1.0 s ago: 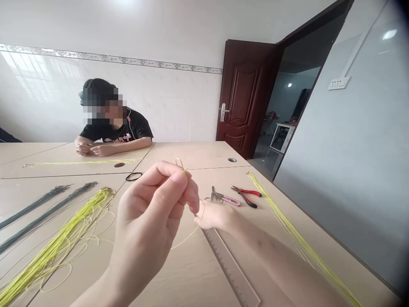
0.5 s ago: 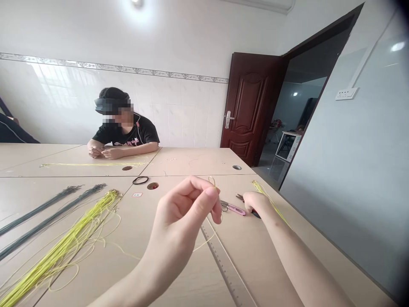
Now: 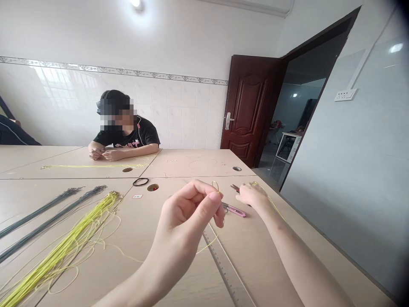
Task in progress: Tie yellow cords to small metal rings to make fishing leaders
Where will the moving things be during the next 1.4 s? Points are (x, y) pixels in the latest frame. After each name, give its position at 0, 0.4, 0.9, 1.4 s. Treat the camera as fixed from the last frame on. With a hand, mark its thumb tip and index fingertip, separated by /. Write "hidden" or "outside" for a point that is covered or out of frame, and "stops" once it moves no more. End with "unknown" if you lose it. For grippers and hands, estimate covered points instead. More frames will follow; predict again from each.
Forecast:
red and black pliers: (242, 193) (233, 160) (243, 190) (239, 190)
yellow cord with metal hook: (218, 191) (211, 186) (208, 187) (215, 192)
left hand: (216, 192)/(217, 211) (211, 185)/(213, 205) (207, 188)/(209, 209) (210, 190)/(211, 215)
right hand: (238, 195)/(242, 191) (232, 169)/(231, 152) (239, 182)/(233, 184) (241, 183)/(229, 182)

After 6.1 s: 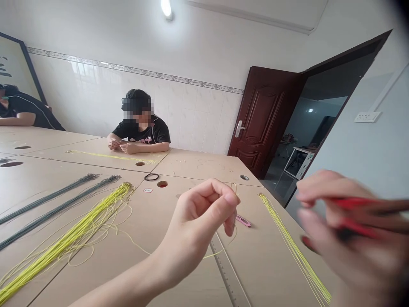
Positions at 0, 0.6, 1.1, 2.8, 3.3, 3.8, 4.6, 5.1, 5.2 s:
red and black pliers: (363, 217) (265, 210) (264, 213) (258, 213) (243, 209) (256, 199) (266, 193) (247, 202) (247, 206)
yellow cord with metal hook: (235, 193) (244, 202) (244, 206) (243, 205) (227, 200) (241, 185) (233, 185) (235, 187) (239, 190)
left hand: (236, 191)/(234, 211) (243, 200)/(242, 218) (245, 203)/(243, 219) (242, 214)/(241, 232) (317, 293)/outside (241, 236)/(228, 267) (236, 186)/(237, 202) (238, 190)/(238, 205) (240, 192)/(240, 206)
right hand: (286, 204)/(290, 213) (254, 205)/(260, 212) (252, 210)/(258, 215) (250, 220)/(264, 230) (238, 219)/(249, 227) (248, 210)/(254, 219) (251, 195)/(258, 204) (244, 204)/(247, 203) (244, 207)/(247, 204)

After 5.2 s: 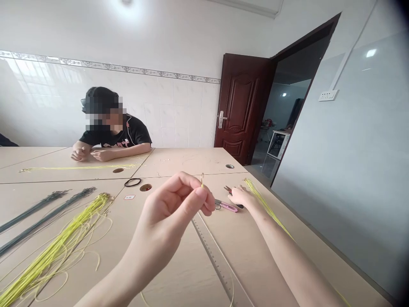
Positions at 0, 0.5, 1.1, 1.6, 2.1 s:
red and black pliers: (232, 194) (232, 197) (243, 195) stops
yellow cord with metal hook: (203, 184) (210, 188) (214, 194) (210, 192) (211, 191)
left hand: (204, 186)/(205, 200) (212, 190)/(212, 205) (208, 199)/(210, 208) (212, 195)/(212, 209) (213, 192)/(211, 211)
right hand: (229, 195)/(233, 192) (225, 190)/(228, 186) (219, 196)/(217, 201) (217, 195)/(215, 201) (224, 191)/(219, 195)

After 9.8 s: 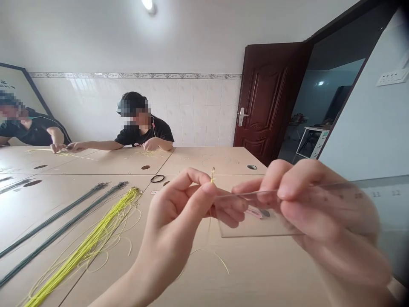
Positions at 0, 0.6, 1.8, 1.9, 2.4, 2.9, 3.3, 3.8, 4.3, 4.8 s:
yellow cord with metal hook: (212, 179) (241, 214) (245, 225) (245, 225) (246, 225) (245, 224) (243, 222) (245, 224) stops
left hand: (212, 179)/(216, 194) (242, 216)/(243, 237) (247, 225)/(256, 248) (247, 224)/(256, 245) (247, 224)/(252, 248) (246, 221)/(247, 243) (246, 220)/(253, 245) (249, 219)/(256, 245) (249, 223)/(259, 251) (250, 227)/(254, 252)

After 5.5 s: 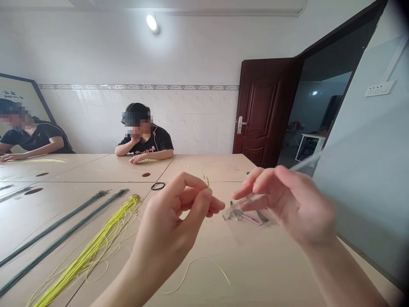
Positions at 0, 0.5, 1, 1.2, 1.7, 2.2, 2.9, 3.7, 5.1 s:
clear plastic ruler: (294, 177) (226, 232) (226, 245) (226, 236) stops
yellow cord with metal hook: (208, 186) (210, 184) (218, 189) (220, 190) (228, 201) (241, 216) (242, 226) (248, 230) (249, 234)
left hand: (205, 190)/(209, 200) (209, 190)/(209, 199) (215, 194)/(217, 204) (213, 197)/(216, 205) (220, 203)/(222, 210) (236, 210)/(239, 222) (236, 225)/(237, 245) (231, 229)/(242, 244) (220, 234)/(237, 243)
right hand: (277, 164)/(261, 197) (209, 223)/(217, 232) (211, 230)/(216, 231) (210, 218)/(221, 221) (230, 196)/(230, 205) (241, 211)/(249, 225) (245, 226)/(254, 235) (247, 229)/(270, 262) (244, 237)/(277, 258)

